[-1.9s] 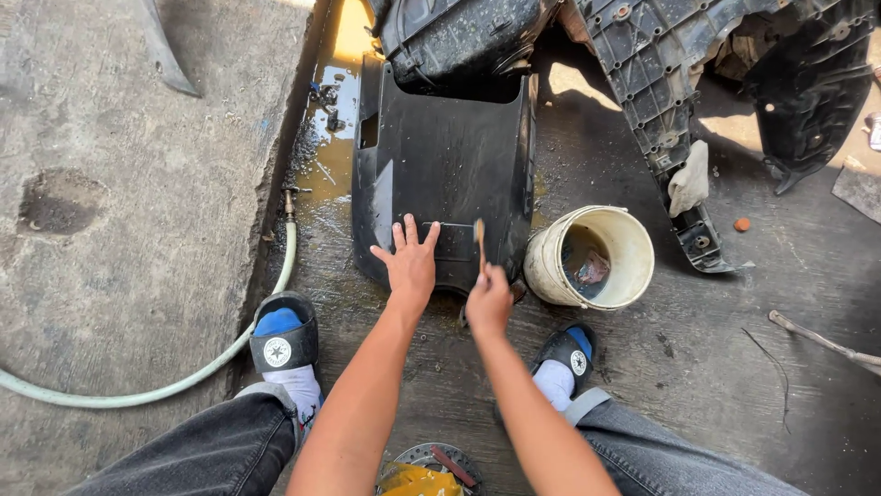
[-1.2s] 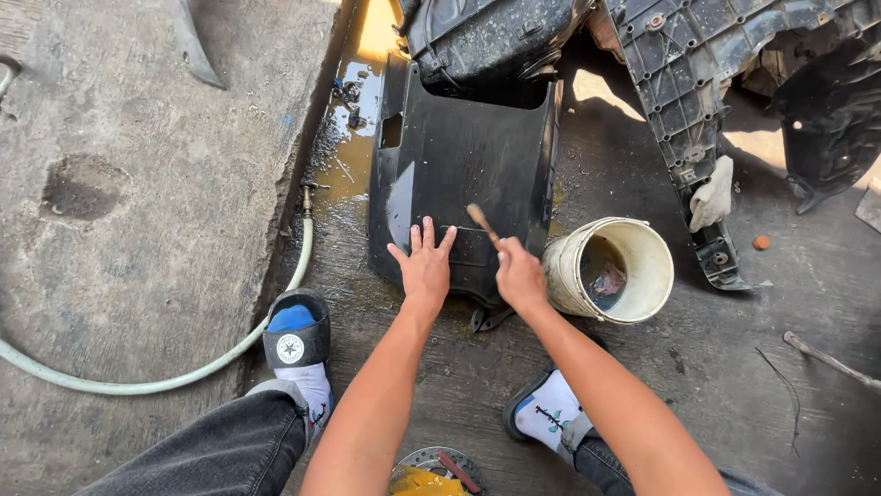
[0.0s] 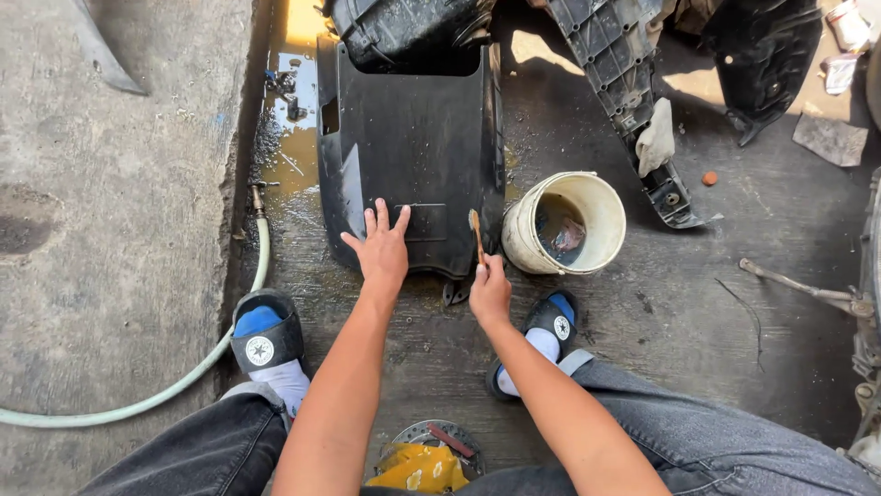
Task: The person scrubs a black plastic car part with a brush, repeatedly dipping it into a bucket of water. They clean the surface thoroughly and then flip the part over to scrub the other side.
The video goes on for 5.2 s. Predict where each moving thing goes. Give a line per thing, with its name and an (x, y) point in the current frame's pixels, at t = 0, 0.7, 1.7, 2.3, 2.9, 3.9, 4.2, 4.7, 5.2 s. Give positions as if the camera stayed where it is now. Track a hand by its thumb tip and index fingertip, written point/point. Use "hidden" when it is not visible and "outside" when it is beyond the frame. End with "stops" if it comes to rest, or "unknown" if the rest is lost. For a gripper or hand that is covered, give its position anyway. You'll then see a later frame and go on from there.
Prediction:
black plastic fairing panel: (410, 163) (410, 161) (414, 156) (424, 190) (415, 147) (397, 140) (388, 142) (388, 130) (392, 129)
orange toothbrush: (478, 238) (442, 279) (474, 277) (551, 201) (558, 196) (565, 43) (536, 82) (594, 9) outside
left hand: (389, 246)/(405, 210) (387, 245)/(403, 209) (398, 254)/(403, 204) (447, 186)/(437, 179) (466, 78)/(448, 56) (457, 122)/(458, 93) (458, 123)/(459, 96) (456, 129)/(457, 101) (450, 127)/(449, 102)
right hand: (483, 267)/(482, 257) (451, 304)/(451, 294) (468, 306)/(468, 300) (587, 214)/(585, 214) (582, 217)/(578, 201) (598, 82)/(585, 59) (573, 107)/(558, 93) (622, 47)/(614, 26) outside

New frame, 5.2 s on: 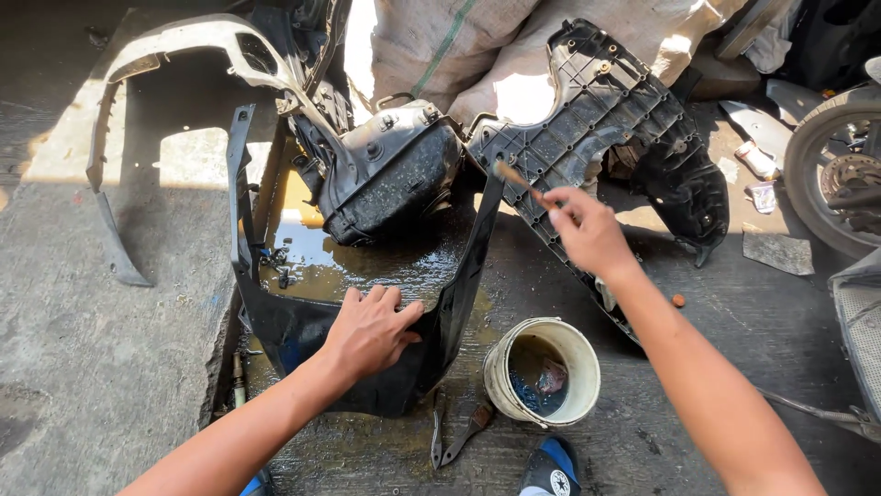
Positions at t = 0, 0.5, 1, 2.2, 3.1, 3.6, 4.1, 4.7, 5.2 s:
black plastic fairing panel: (358, 344) (355, 344) (357, 342) (321, 292) (356, 286) (352, 285) (351, 283) (342, 276) (337, 281)
orange toothbrush: (527, 189) (523, 166) (484, 282) (540, 375) (490, 340) (315, 343) (339, 332) (355, 319) (413, 293)
left hand: (412, 334)/(410, 312) (412, 333)/(410, 312) (416, 330)/(412, 303) (340, 357)/(329, 342) (336, 343)/(327, 333) (329, 347)/(326, 330) (328, 347)/(331, 340) (327, 339)/(328, 329) (322, 338)/(325, 329)
right hand: (555, 216)/(544, 202) (552, 195)/(542, 183) (509, 304)/(499, 291) (550, 381)/(541, 375) (530, 344)/(515, 338) (359, 365)/(339, 351) (379, 358)/(364, 343) (386, 348)/(372, 335) (433, 328)/(426, 312)

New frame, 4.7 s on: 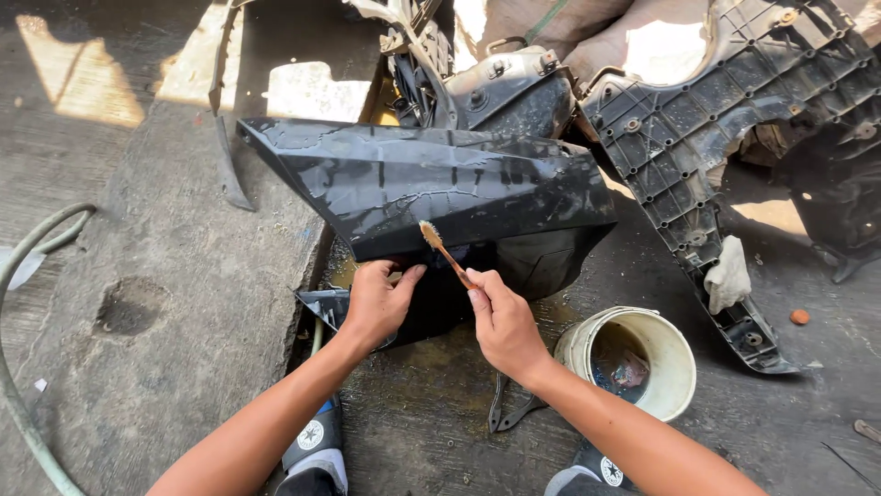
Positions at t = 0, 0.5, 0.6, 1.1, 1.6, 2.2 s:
black plastic fairing panel: (438, 214) (431, 219) (431, 218) (420, 215) (412, 214) (404, 208)
orange toothbrush: (449, 256) (508, 241) (518, 237) (513, 240) (542, 236) (604, 234)
left hand: (416, 272)/(417, 264) (410, 271)/(413, 263) (408, 269)/(411, 263) (403, 269)/(405, 261) (403, 267)/(398, 278) (390, 269)/(368, 293)
right hand: (476, 289)/(463, 275) (524, 280)/(518, 263) (529, 277)/(522, 261) (522, 278)/(517, 263) (549, 273)/(543, 262) (603, 259)/(595, 254)

